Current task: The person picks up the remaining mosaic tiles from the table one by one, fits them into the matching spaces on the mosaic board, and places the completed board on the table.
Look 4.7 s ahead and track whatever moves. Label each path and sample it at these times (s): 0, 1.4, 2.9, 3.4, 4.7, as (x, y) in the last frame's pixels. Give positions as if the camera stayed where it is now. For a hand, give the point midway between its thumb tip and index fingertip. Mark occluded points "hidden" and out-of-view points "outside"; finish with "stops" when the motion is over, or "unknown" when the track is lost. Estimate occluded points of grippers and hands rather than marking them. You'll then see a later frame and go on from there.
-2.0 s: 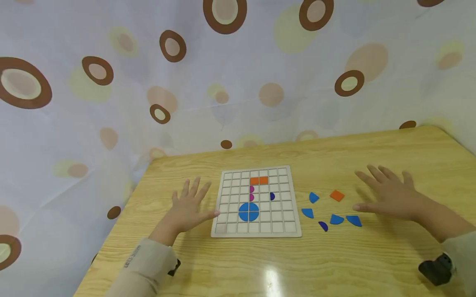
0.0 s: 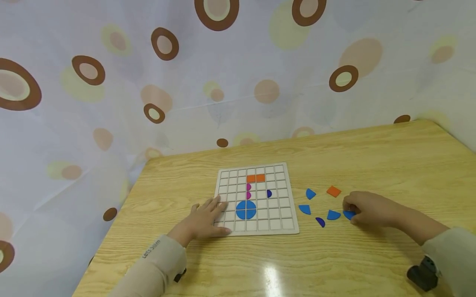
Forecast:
blue quarter-circle tile: (349, 214) (349, 216) (327, 207) (312, 203) (284, 201)
right hand: (350, 215) (347, 215) (327, 205) (311, 200) (287, 196)

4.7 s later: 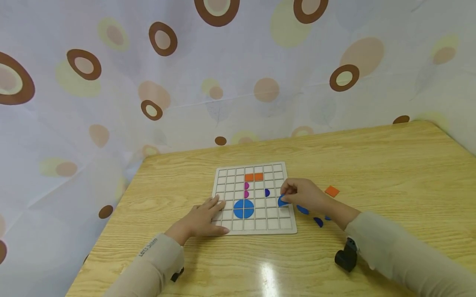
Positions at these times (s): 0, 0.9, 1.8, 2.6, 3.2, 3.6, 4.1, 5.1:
blue quarter-circle tile: (283, 201) (269, 198) (263, 202) stops
right hand: (285, 196) (274, 193) (267, 196) (265, 198) (265, 198) (266, 198) (271, 196) (298, 191)

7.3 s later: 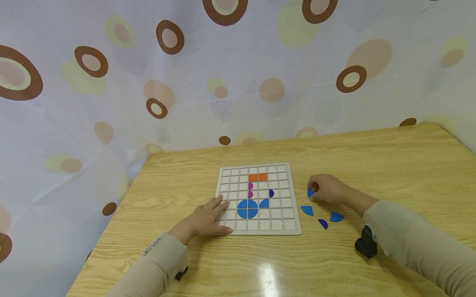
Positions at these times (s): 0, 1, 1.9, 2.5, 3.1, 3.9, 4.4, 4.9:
blue quarter-circle tile: (310, 194) (311, 196) (305, 194) (297, 193) (291, 199) (280, 201) (275, 201) (274, 202)
right hand: (311, 193) (313, 195) (306, 196) (299, 194) (292, 194) (281, 196) (277, 196) (276, 197)

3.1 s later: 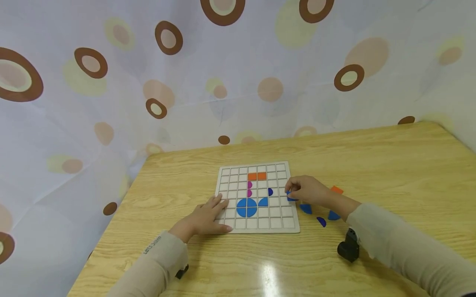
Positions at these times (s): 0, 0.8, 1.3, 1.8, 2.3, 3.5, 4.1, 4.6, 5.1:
blue quarter-circle tile: (290, 197) (278, 200) (274, 200) stops
right hand: (291, 192) (280, 194) (276, 195) (275, 196) (275, 196) (276, 198) (282, 197) (293, 198) (303, 200)

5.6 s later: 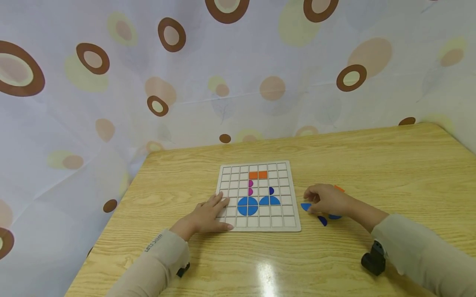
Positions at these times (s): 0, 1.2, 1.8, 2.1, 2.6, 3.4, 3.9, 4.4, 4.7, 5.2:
blue quarter-circle tile: (306, 206) (307, 206) (307, 206) (306, 208) (298, 206) (286, 205) (277, 206) (270, 206) (268, 207) (266, 208)
right hand: (308, 203) (309, 205) (309, 204) (308, 204) (301, 203) (289, 202) (281, 202) (275, 201) (273, 203) (271, 204)

